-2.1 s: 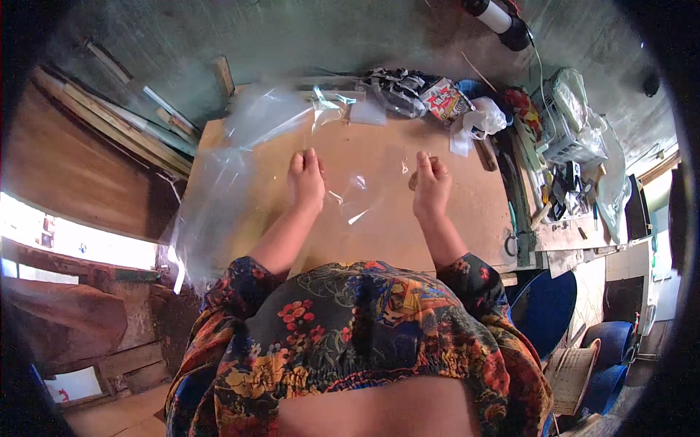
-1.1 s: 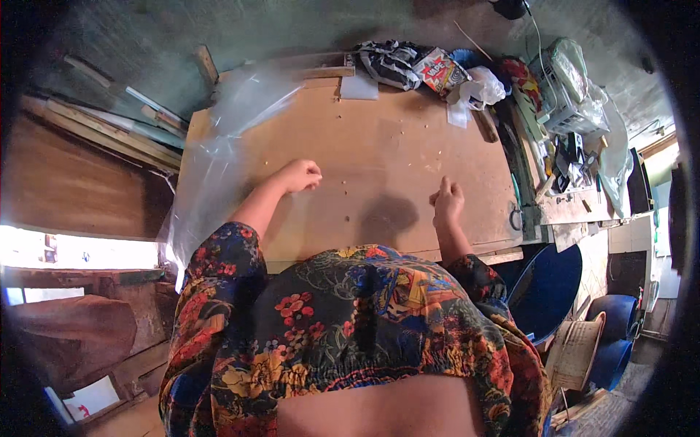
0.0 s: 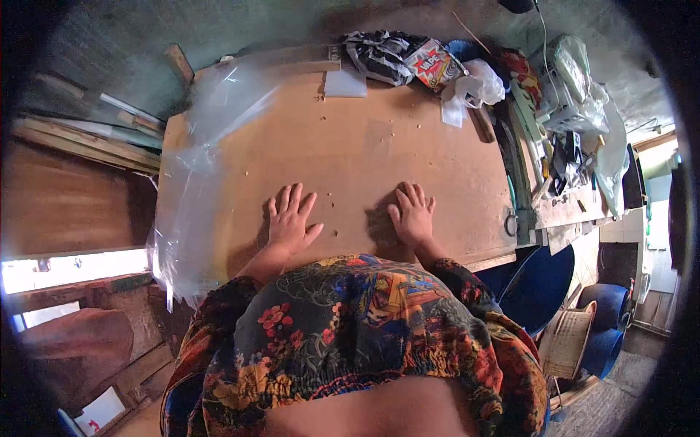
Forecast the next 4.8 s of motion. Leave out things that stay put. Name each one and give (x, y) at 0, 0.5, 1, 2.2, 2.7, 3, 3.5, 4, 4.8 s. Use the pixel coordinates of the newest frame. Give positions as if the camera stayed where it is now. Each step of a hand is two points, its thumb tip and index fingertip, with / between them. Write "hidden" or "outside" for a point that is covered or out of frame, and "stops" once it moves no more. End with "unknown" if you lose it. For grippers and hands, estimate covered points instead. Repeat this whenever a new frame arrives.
clear plastic sheet: (355, 191) (357, 191) (375, 203) (345, 206) (349, 209) (345, 203) stops
right hand: (390, 205)/(398, 186) (377, 148)/(380, 133) (400, 175)/(394, 170) (410, 193)/(402, 190) (409, 226)/(410, 203) (419, 225)/(417, 207) (424, 216)/(424, 199) (422, 217)/(424, 195) (479, 209)/(490, 202)

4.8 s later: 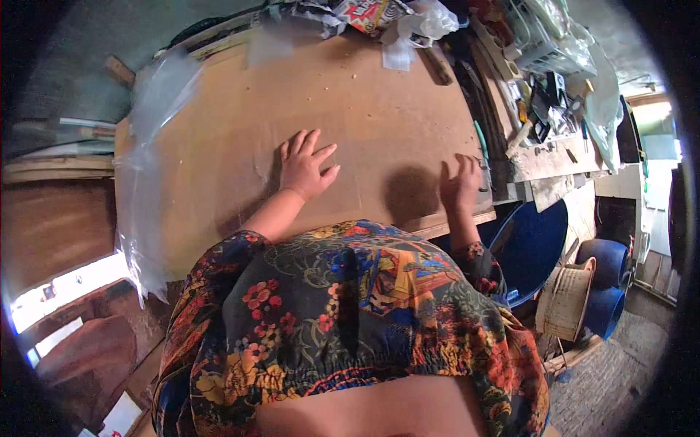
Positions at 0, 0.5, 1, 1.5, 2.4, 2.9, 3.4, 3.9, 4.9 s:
black C-shaped tool: (482, 178) (488, 170) (361, 151) (357, 153) (433, 172) (370, 168) (342, 177) (310, 182) (279, 184)
left hand: (335, 169)/(333, 146) (338, 168)/(335, 146) (338, 169)/(337, 146) (339, 170)/(337, 145) (321, 175)/(314, 148) (202, 190)/(205, 175) (192, 188)/(189, 175) (207, 216)/(206, 195) (205, 195)/(203, 176)
right hand: (443, 165)/(455, 155) (483, 174)/(487, 177) (370, 153)/(374, 153) (365, 155)/(372, 154) (440, 174)/(438, 167) (384, 170)/(381, 161) (361, 181)/(360, 171) (330, 183)/(329, 173) (299, 183)/(298, 173)

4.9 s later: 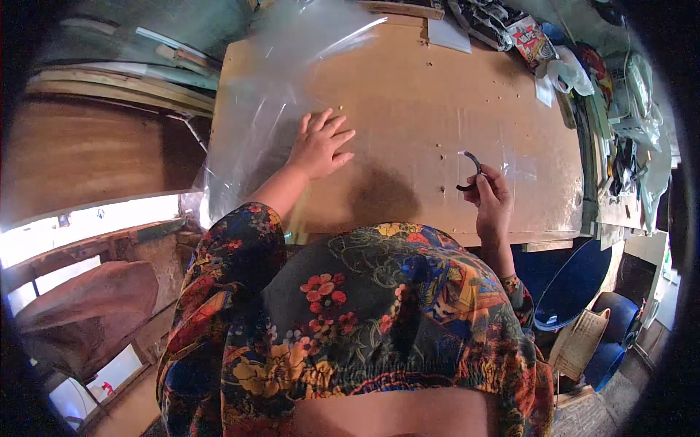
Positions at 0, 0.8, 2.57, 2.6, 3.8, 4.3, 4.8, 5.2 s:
clear plastic sheet: (427, 164) (427, 164) (427, 164) (427, 164) (426, 160) (405, 182) (279, 157) (252, 153)
black C-shaped tool: (478, 172) (390, 143) (548, 175) (556, 187) (588, 219) hidden hidden hidden
left hand: (348, 155)/(351, 133) (350, 158)/(351, 134) (358, 163)/(359, 134) (357, 166)/(359, 137) (409, 142)/(404, 134) (390, 200)/(378, 199) (220, 178)/(211, 186) (177, 183)/(167, 181)
right hand: (481, 175)/(478, 165) (397, 147)/(394, 137) (545, 179)/(547, 172) (554, 189)/(555, 182) (484, 176)/(494, 142) (408, 188)/(387, 156) (302, 120)/(295, 111) (259, 87)/(264, 83)

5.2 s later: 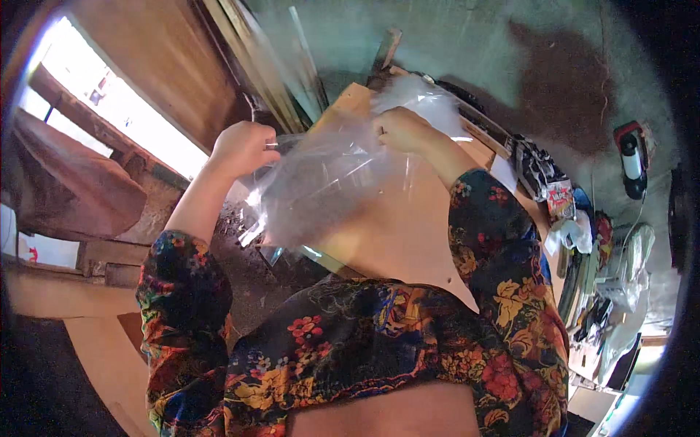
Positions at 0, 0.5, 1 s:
clear plastic sheet: (326, 175) (311, 168) (327, 175)
left hand: (273, 152)/(264, 144) (292, 124)/(273, 134) (297, 148)/(276, 146)
right hand: (376, 134)/(380, 134) (318, 121)/(324, 95) (374, 146)/(375, 143)

